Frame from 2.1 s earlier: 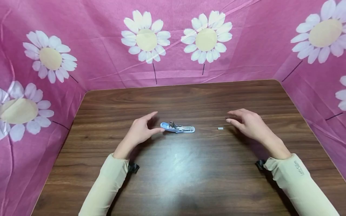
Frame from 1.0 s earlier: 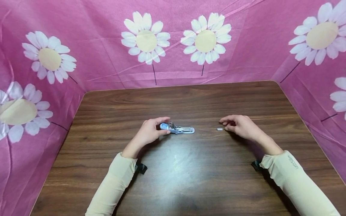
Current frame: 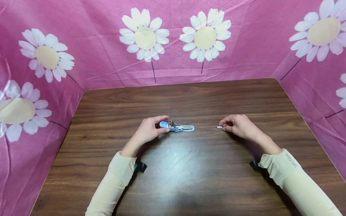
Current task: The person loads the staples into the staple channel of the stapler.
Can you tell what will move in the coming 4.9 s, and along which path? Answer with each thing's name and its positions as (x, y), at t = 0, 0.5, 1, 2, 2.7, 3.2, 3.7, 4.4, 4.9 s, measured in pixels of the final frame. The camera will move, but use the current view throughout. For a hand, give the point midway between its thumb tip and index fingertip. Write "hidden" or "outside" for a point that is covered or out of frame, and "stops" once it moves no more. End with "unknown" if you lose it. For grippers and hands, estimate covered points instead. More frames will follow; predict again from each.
silver strip of staples: (220, 127) (218, 127) (217, 127) (219, 117) (216, 114) (212, 114) (208, 116) (202, 115) (197, 116)
right hand: (226, 128) (223, 129) (224, 128) (224, 118) (220, 114) (215, 114) (211, 116) (205, 115) (200, 116)

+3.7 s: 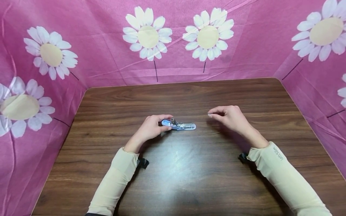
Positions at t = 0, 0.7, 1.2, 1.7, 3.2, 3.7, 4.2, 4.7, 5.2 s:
silver strip of staples: (210, 115) (204, 114) (199, 114) (196, 115) (191, 118) (190, 120) (189, 122) (188, 123) (187, 124)
right hand: (213, 115) (207, 114) (202, 115) (199, 115) (194, 119) (192, 120) (192, 122) (190, 124) (190, 125)

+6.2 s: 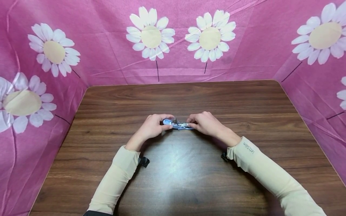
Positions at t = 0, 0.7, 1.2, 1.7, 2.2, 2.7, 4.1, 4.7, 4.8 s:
small light blue stapler: (179, 125) (179, 125) (179, 125) (179, 126) (179, 125) (179, 125) (183, 124) (186, 124) (186, 124)
left hand: (177, 122) (177, 122) (177, 122) (176, 122) (176, 122) (177, 122) (184, 118) (189, 121) (189, 121)

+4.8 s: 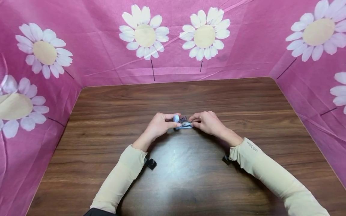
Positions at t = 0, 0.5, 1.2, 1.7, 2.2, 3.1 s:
left hand: (185, 120) (188, 121) (188, 122) (190, 123) stops

